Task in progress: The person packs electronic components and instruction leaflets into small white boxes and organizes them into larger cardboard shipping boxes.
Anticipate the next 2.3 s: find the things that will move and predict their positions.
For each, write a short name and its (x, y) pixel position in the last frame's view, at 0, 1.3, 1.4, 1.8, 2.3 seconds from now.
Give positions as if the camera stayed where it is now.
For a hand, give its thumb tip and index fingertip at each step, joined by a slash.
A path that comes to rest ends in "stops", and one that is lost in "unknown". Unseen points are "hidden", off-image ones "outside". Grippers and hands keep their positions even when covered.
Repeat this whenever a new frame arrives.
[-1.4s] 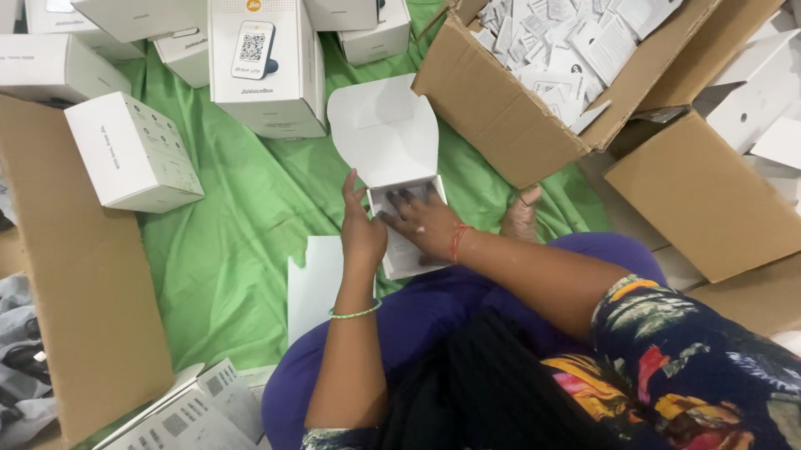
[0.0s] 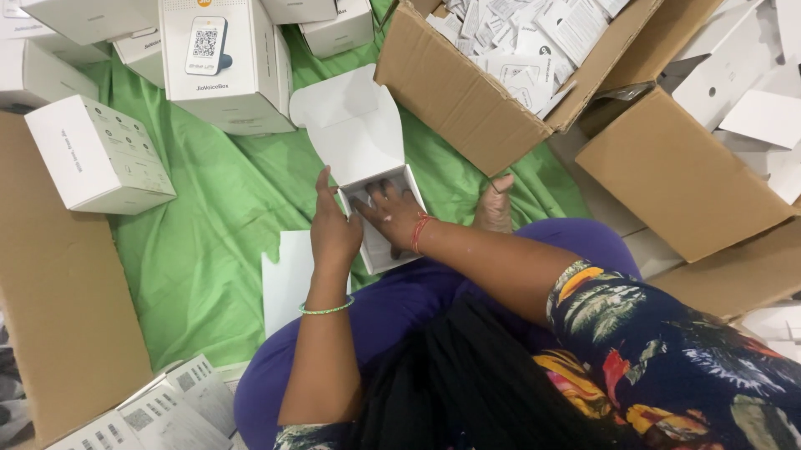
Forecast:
left hand: (353, 217)/(322, 168) (355, 217)/(328, 168) (355, 205)/(328, 170) (348, 206)/(345, 174) (360, 210)/(357, 176)
right hand: (398, 259)/(353, 197) (398, 238)/(374, 213) (392, 227)/(368, 207) (391, 222)/(370, 216) (386, 218)/(366, 215)

